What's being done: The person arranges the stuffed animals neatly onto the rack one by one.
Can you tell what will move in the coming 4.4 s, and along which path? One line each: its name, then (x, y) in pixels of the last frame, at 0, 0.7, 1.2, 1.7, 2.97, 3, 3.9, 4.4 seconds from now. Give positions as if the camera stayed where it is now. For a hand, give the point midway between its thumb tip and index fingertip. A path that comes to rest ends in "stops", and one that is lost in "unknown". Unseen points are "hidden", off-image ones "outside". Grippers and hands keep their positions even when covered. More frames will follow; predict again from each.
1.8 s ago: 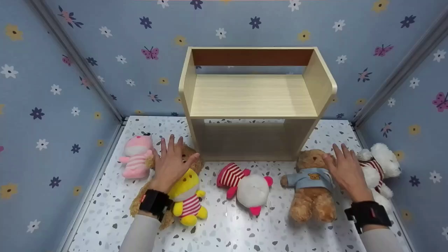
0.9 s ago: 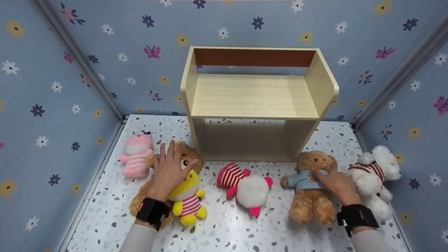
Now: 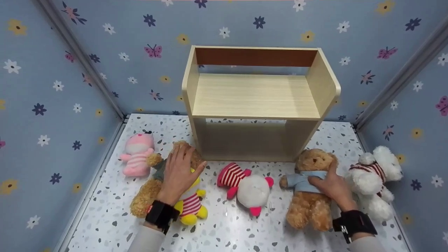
brown teddy bear in light blue hoodie: (311, 186) (307, 192) (295, 188) (284, 177) (268, 165) (269, 165) (272, 153) (271, 143)
left hand: (195, 152) (216, 159) (223, 161) (243, 161) (255, 163) (255, 163) (254, 157) (255, 162)
right hand: (317, 165) (311, 165) (298, 160) (287, 151) (284, 152) (283, 153) (272, 149) (272, 139)

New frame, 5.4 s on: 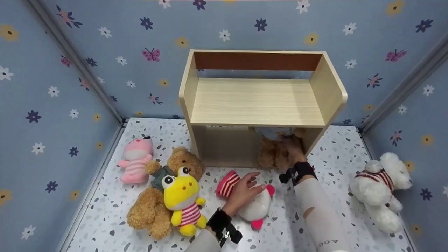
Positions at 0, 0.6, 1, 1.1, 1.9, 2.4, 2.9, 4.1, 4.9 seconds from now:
left hand: (257, 176) (255, 178) (253, 177) (254, 177) (271, 171) (270, 169) (268, 171) (251, 181) (249, 184)
right hand: (278, 131) (273, 129) (275, 141) (276, 142) (277, 154) (278, 154) (281, 155) (345, 166) (387, 173)

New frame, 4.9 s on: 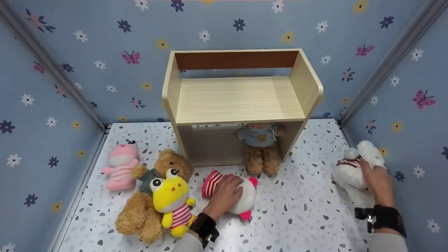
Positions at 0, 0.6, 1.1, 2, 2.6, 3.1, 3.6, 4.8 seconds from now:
white teddy bear in striped sweater: (358, 172) (357, 171) (355, 169) (352, 167) (349, 158) (344, 153) (336, 151) (279, 162)
left hand: (237, 180) (236, 182) (235, 183) (235, 183) (236, 182) (239, 178) (251, 167) (262, 159)
right hand: (364, 160) (356, 165) unknown

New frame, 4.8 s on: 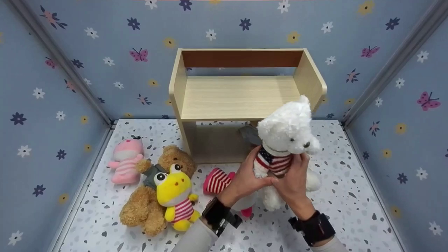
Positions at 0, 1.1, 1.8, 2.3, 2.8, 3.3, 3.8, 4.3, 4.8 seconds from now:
white teddy bear in striped sweater: (281, 157) (249, 167) (241, 156) (236, 148) (233, 141) (228, 140) (237, 140) stops
left hand: (265, 156) (232, 158) (225, 157) (228, 149) (223, 143) (212, 139) (220, 136) (221, 135) (224, 142)
right hand: (274, 152) (262, 161) (246, 151) (241, 142) (240, 133) (247, 141) (252, 145) stops

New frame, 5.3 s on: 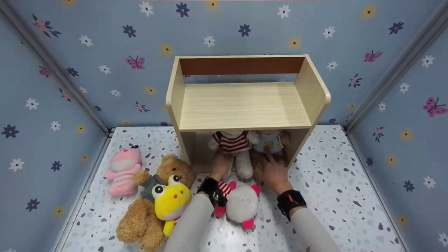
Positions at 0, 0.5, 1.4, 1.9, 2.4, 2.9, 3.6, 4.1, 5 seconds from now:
left hand: (223, 144) (226, 144) (218, 151) (214, 156) (202, 158) (174, 156) (151, 158) (155, 164) (143, 166)
right hand: (250, 156) (250, 155) (258, 159) (261, 162) (265, 164) (271, 164) (279, 166) (282, 167) (282, 169)

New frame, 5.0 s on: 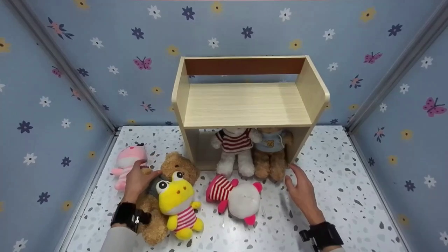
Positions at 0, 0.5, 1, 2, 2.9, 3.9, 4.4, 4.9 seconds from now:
brown teddy bear in dark green shirt: (156, 192) (155, 191) (153, 190) (127, 171) (176, 179) (221, 187) (219, 177) (213, 168)
right hand: (283, 167) (281, 167) (282, 167) (280, 167) (270, 167) (232, 173) (230, 164) (237, 157)

